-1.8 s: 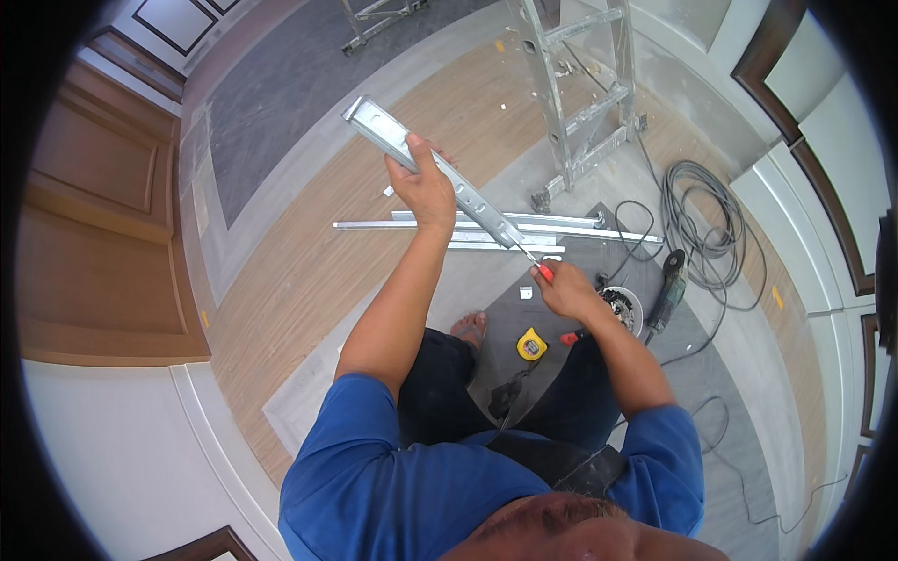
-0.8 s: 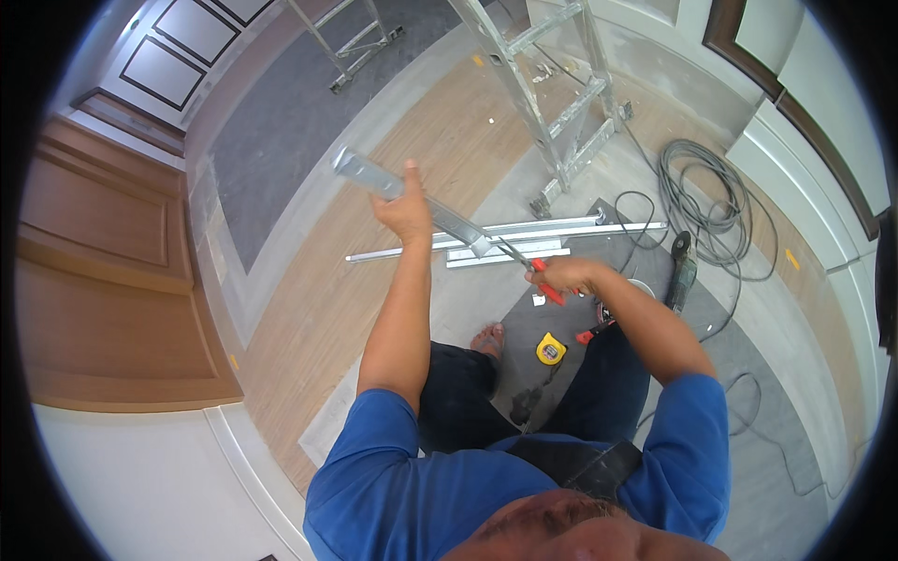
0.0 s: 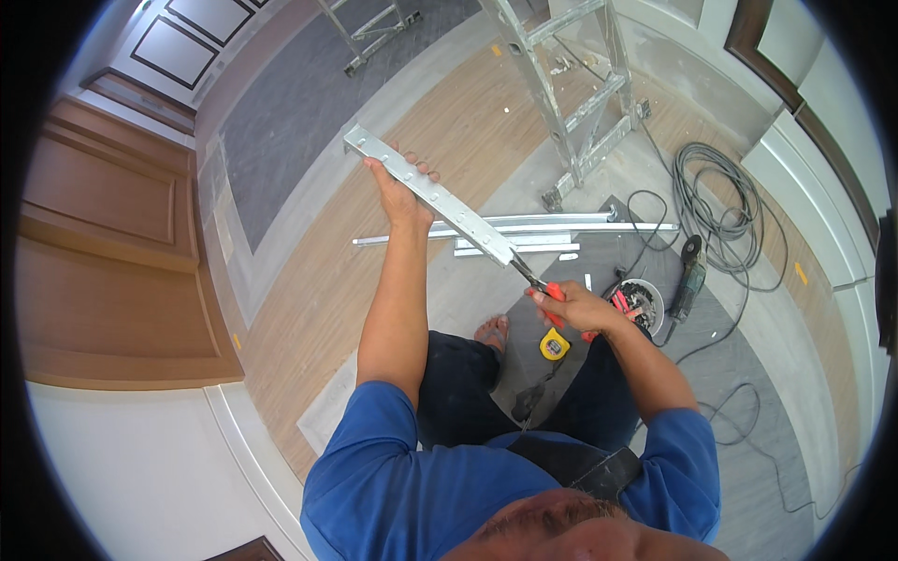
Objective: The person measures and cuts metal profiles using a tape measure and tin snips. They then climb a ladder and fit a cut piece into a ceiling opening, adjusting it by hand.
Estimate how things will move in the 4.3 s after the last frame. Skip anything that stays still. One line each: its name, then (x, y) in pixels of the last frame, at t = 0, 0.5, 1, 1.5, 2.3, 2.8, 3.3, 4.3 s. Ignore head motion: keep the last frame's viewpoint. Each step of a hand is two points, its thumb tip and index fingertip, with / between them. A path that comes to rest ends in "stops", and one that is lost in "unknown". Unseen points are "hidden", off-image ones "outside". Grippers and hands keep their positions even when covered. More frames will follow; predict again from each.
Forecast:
short metal channel profile with end tabs: (432, 195) (429, 189) (433, 189) (495, 209) (418, 200) (457, 189) (492, 179) (550, 177)
red-handled tin snips: (543, 288) (532, 289) (519, 293) (510, 302) (546, 297) (551, 258) (581, 236) (634, 222)
left hand: (363, 162)/(398, 146) (364, 157)/(400, 137) (404, 156)/(441, 158) (518, 237)/(516, 187) (358, 179)/(380, 184) (399, 167)/(412, 179) (451, 151)/(451, 161) (522, 157)/(519, 162)
right hand: (533, 295)/(543, 317) (521, 297)/(537, 312) (508, 302)/(529, 317) (500, 310)/(518, 327) (535, 313)/(540, 302) (536, 271)/(548, 254) (564, 242)/(569, 232) (620, 228)/(628, 210)

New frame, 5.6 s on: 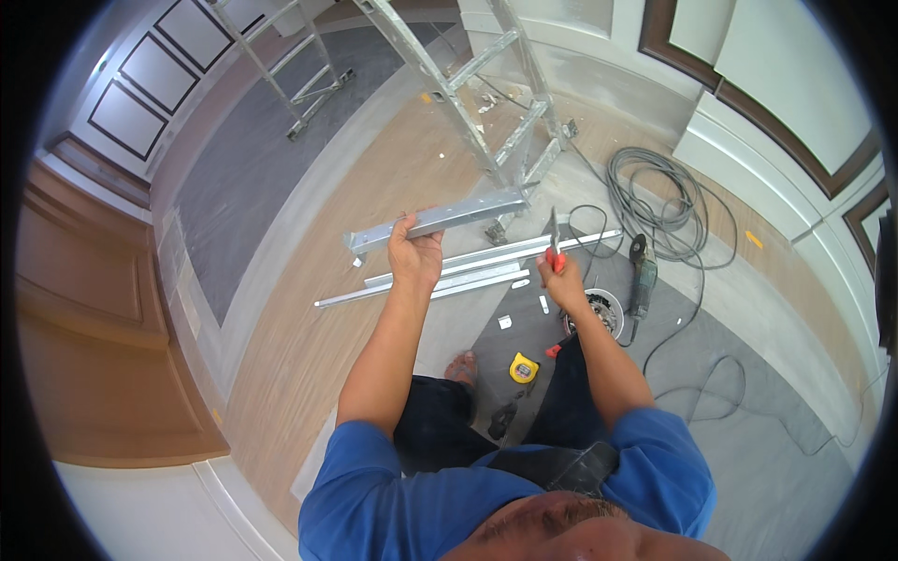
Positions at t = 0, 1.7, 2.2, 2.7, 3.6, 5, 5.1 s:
short metal channel profile with end tabs: (439, 219) (425, 235) (439, 237) (441, 241) (388, 239) (420, 223) (424, 220)
red-handled tin snips: (556, 251) (523, 263) (523, 248) (522, 252) (502, 336) (492, 317) (498, 332)
left hand: (409, 215)/(407, 212) (372, 239)/(397, 230) (386, 231)/(409, 230) (392, 235)/(412, 236) (345, 221)/(367, 215) (424, 196)/(415, 198) (430, 198)/(418, 197)
right hand: (534, 260)/(538, 267) (506, 274)/(514, 250) (517, 252)/(515, 226) (512, 256)/(514, 246) (486, 341)/(496, 347) (509, 308)/(512, 308) (527, 298)/(528, 299)

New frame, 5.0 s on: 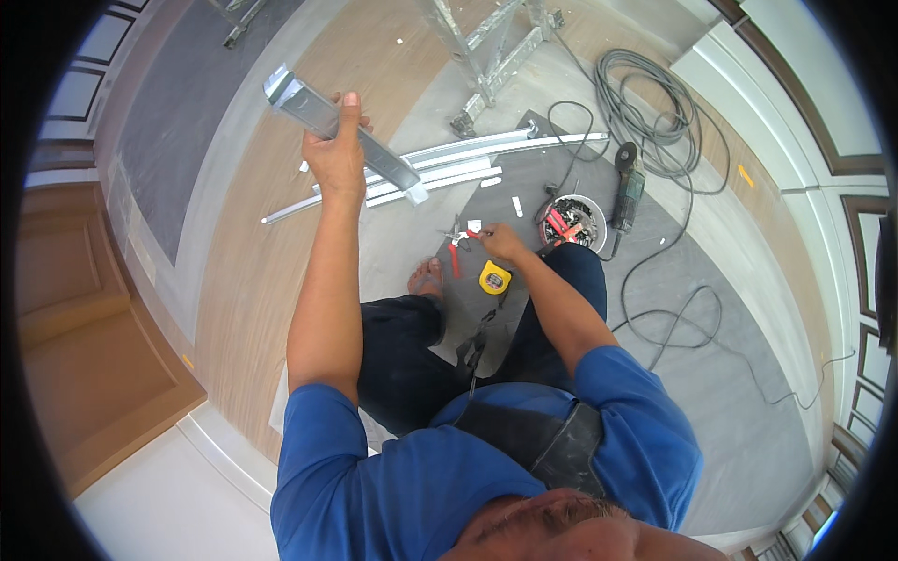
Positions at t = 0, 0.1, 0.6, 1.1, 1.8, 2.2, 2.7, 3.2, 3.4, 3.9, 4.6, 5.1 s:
short metal channel profile with end tabs: (351, 137) (357, 132) (404, 159) (409, 168) (462, 173) (489, 168) (543, 147) (556, 123) (541, 107) hidden hidden hidden
left hand: (354, 94)/(341, 98) (365, 95)/(346, 95) (397, 110)/(390, 115) (361, 115)/(396, 112) (409, 193)/(437, 171) (434, 192)/(466, 169) (497, 151)/(532, 140) (515, 142)/(555, 138) (496, 98)/(535, 103) unknown
right hand: (481, 231)/(485, 231) (504, 219)/(505, 220) (576, 213)/(570, 202) (580, 205)/(573, 198) (599, 223)/(595, 220) (612, 238)/(609, 237) (617, 206)/(614, 202) (555, 182)/(551, 174) (529, 139)/(517, 128) unknown

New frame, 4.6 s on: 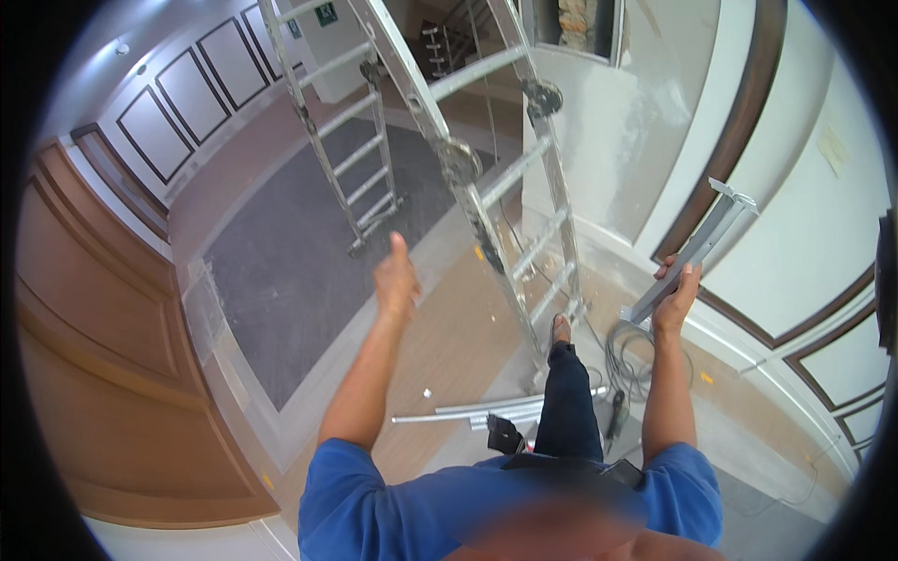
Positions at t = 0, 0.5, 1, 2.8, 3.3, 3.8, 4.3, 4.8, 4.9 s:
short metal channel profile with end tabs: (690, 255) outside outside hidden hidden hidden hidden hidden hidden
left hand: (397, 235)/(407, 274) outside outside unknown
right hand: (686, 259)/(678, 247) outside outside unknown

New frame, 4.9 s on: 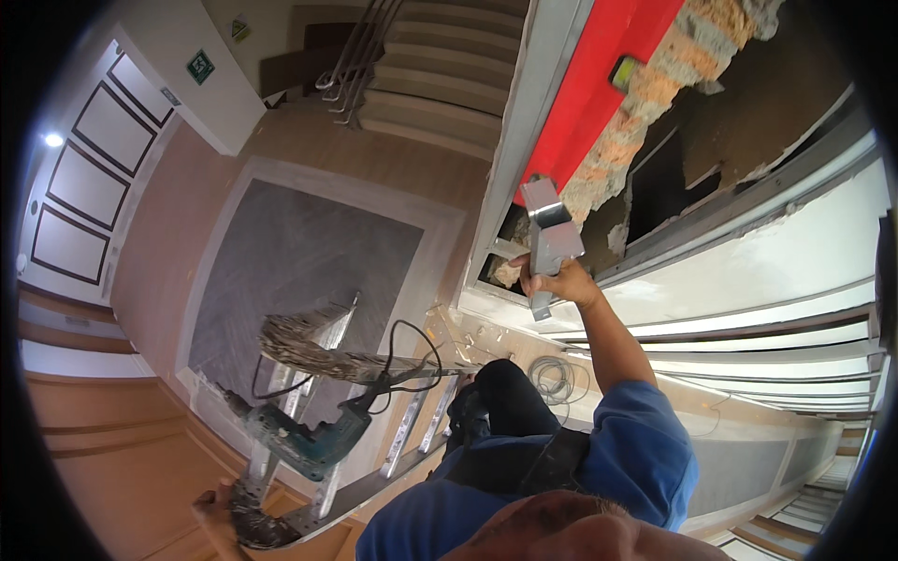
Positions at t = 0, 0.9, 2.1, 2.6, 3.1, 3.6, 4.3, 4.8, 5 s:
left hand: (223, 481)/(227, 506) (166, 533)/(179, 557) unknown

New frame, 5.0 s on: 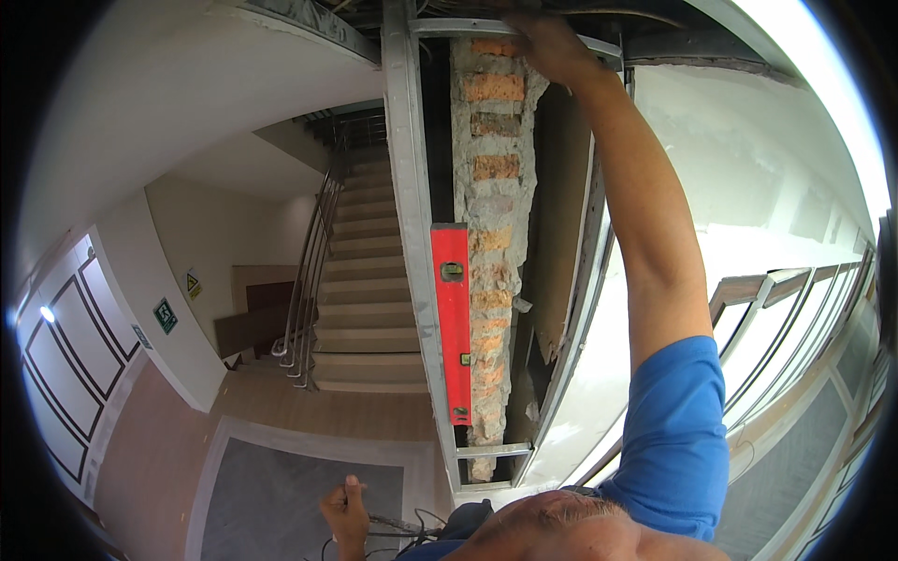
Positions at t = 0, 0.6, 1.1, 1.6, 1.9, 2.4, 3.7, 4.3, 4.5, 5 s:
short metal channel profile with end tabs: (516, 28) (563, 74) (718, 213) (693, 184) (702, 210) (684, 194) (589, 306) (735, 253) (702, 195) (723, 234)
left hand: (350, 477)/(363, 498) (355, 463)/(367, 475) (380, 435)/(390, 450) (366, 427)/(377, 444) (357, 423)/(370, 444) (363, 427)/(372, 450) (603, 322)/(586, 352) (631, 292)/(623, 338) (593, 286)/(592, 328) (535, 315)/(538, 343)
right hand: (509, 37)/(502, 13) (562, 99)/(570, 83) (728, 198)/(723, 197) (704, 166)/(689, 173) (727, 200)/(703, 196) (680, 164)/(671, 176) (590, 310)/(600, 286) (712, 209)/(727, 230) (672, 162)/(685, 171) (691, 185)/(700, 198)

